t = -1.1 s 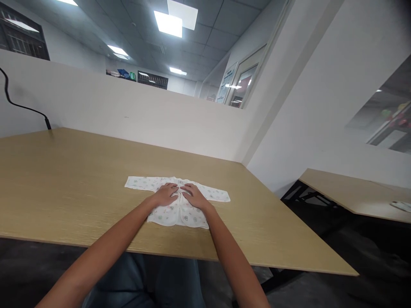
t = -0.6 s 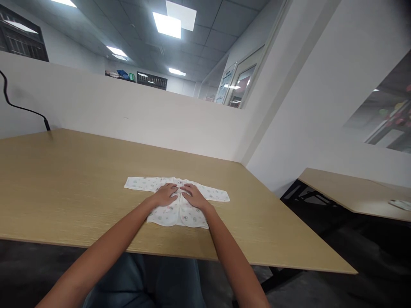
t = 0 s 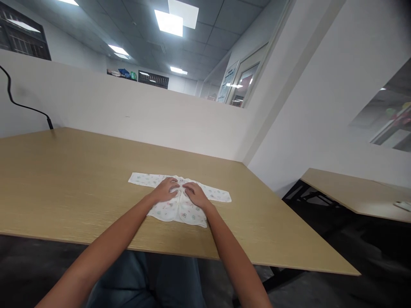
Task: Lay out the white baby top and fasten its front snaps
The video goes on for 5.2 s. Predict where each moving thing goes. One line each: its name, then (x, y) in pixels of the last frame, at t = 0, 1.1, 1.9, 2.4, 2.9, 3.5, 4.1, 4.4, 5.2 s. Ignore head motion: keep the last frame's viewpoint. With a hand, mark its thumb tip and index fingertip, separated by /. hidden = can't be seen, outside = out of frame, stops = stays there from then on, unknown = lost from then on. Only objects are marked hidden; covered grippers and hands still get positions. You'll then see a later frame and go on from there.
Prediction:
left hand: (178, 192)/(180, 187) (178, 194)/(179, 193) stops
right hand: (186, 189)/(182, 187) (183, 222)/(188, 220) (185, 192)/(184, 193) (181, 197)/(181, 195) stops

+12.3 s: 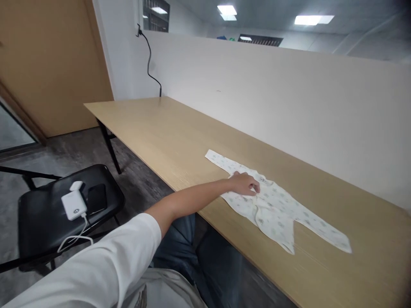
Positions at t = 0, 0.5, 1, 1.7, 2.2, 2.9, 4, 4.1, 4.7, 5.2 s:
white patterned baby top: (264, 205) (262, 200) (262, 198) stops
left hand: (254, 193)/(257, 193) (254, 193)/(258, 194) (256, 193)/(254, 192) (252, 200)/(253, 200) (253, 202)/(253, 201) (254, 203)/(253, 201) (255, 202)/(256, 202) (256, 202)/(256, 202) (254, 205)/(254, 206) (257, 198)/(252, 196)

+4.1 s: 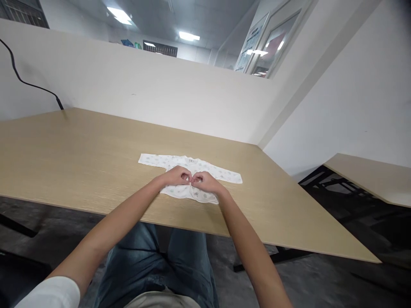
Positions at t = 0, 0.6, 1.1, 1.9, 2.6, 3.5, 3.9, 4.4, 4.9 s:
left hand: (189, 184)/(190, 183) (188, 187)/(189, 187) (189, 180)/(186, 180) (191, 173)/(186, 181) (185, 172)/(184, 175) stops
right hand: (193, 184)/(192, 184) (192, 183)/(191, 184) (194, 178)/(193, 179) (192, 173)/(194, 181) (194, 175)/(195, 180) stops

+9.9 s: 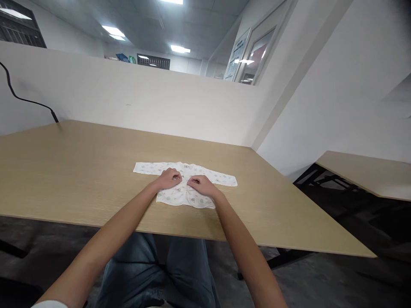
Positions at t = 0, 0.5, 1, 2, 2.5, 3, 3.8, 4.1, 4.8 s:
white patterned baby top: (185, 184) (185, 184) (185, 184) (186, 187) (184, 171) (186, 158) (183, 184) stops
left hand: (180, 180)/(181, 182) (180, 180)/(181, 182) (180, 180)/(181, 182) (151, 167)/(151, 166) (143, 147)/(145, 148) (137, 142)/(137, 145) (137, 168)/(134, 166) (163, 164)/(166, 155) (170, 170)/(172, 168)
right hand: (189, 183)/(189, 187) (189, 183)/(189, 187) (189, 183)/(189, 187) (223, 178)/(223, 176) (232, 162)/(231, 163) (245, 159)/(245, 161) (232, 192)/(233, 193) (232, 186)/(233, 187) (186, 180)/(181, 174)

